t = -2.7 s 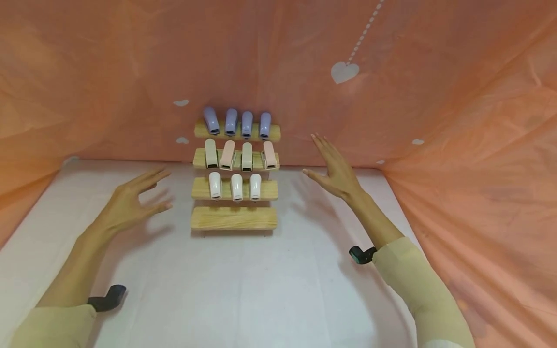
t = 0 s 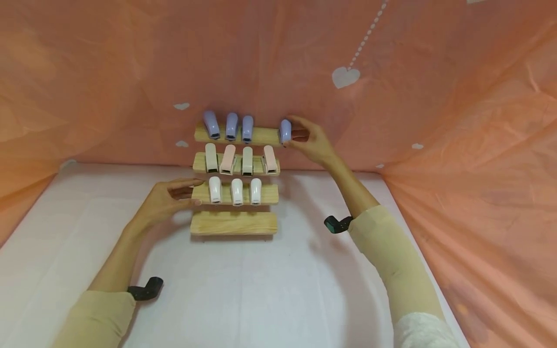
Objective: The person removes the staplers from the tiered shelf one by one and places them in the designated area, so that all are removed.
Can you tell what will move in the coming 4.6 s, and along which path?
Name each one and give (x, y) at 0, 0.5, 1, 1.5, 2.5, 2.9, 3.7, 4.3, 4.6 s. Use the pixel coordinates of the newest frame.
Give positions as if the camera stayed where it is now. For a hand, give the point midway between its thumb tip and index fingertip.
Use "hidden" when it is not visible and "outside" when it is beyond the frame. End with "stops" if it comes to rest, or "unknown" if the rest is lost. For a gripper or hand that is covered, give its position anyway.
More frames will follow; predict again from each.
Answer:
purple mini stapler: (285, 131) (296, 146) (295, 161) (294, 170) (289, 182) stops
right hand: (282, 131) (291, 147) (291, 161) (290, 170) (284, 182) (285, 180) (294, 154) (281, 135) (270, 129)

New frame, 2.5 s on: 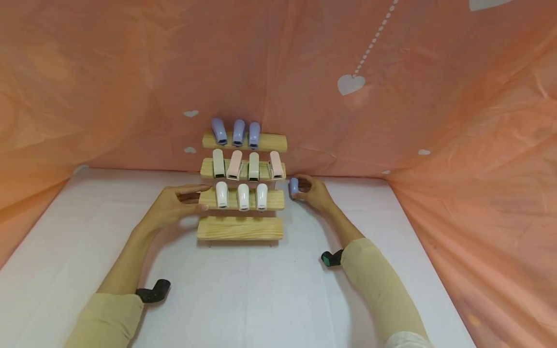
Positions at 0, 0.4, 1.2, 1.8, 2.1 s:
right hand: (289, 187) (291, 185) (299, 159) (286, 140) (276, 135)

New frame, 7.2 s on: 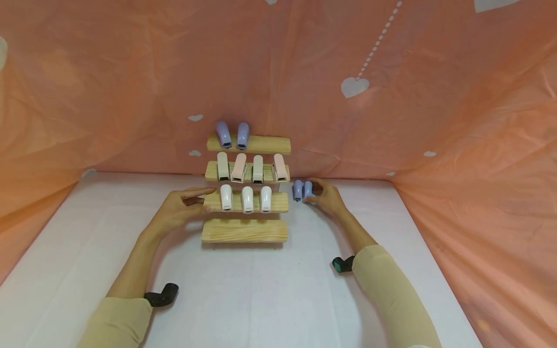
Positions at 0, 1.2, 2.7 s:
right hand: (302, 190) (305, 165) (255, 134)

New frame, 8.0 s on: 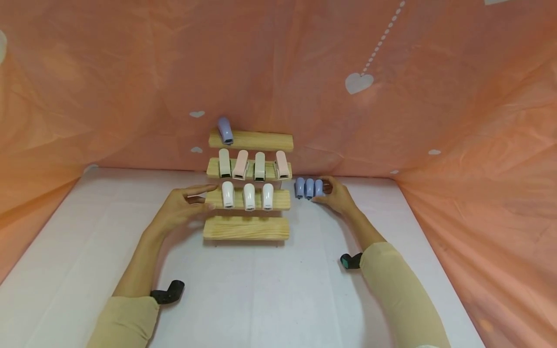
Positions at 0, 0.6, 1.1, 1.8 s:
right hand: (312, 189) (316, 173) (306, 155) (270, 135)

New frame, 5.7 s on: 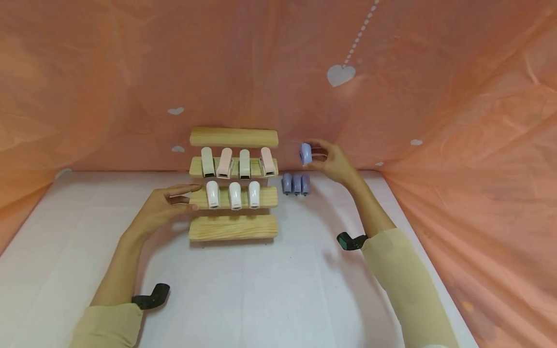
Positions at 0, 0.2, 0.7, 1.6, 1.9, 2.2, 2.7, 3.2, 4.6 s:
purple mini stapler: (305, 154) (309, 157) (316, 170) (315, 183) (315, 183) (314, 181) (314, 181) hidden hidden
right hand: (302, 154) (306, 158) (312, 170) (311, 183) (310, 183) (307, 180) (298, 171) (284, 165) (268, 165)

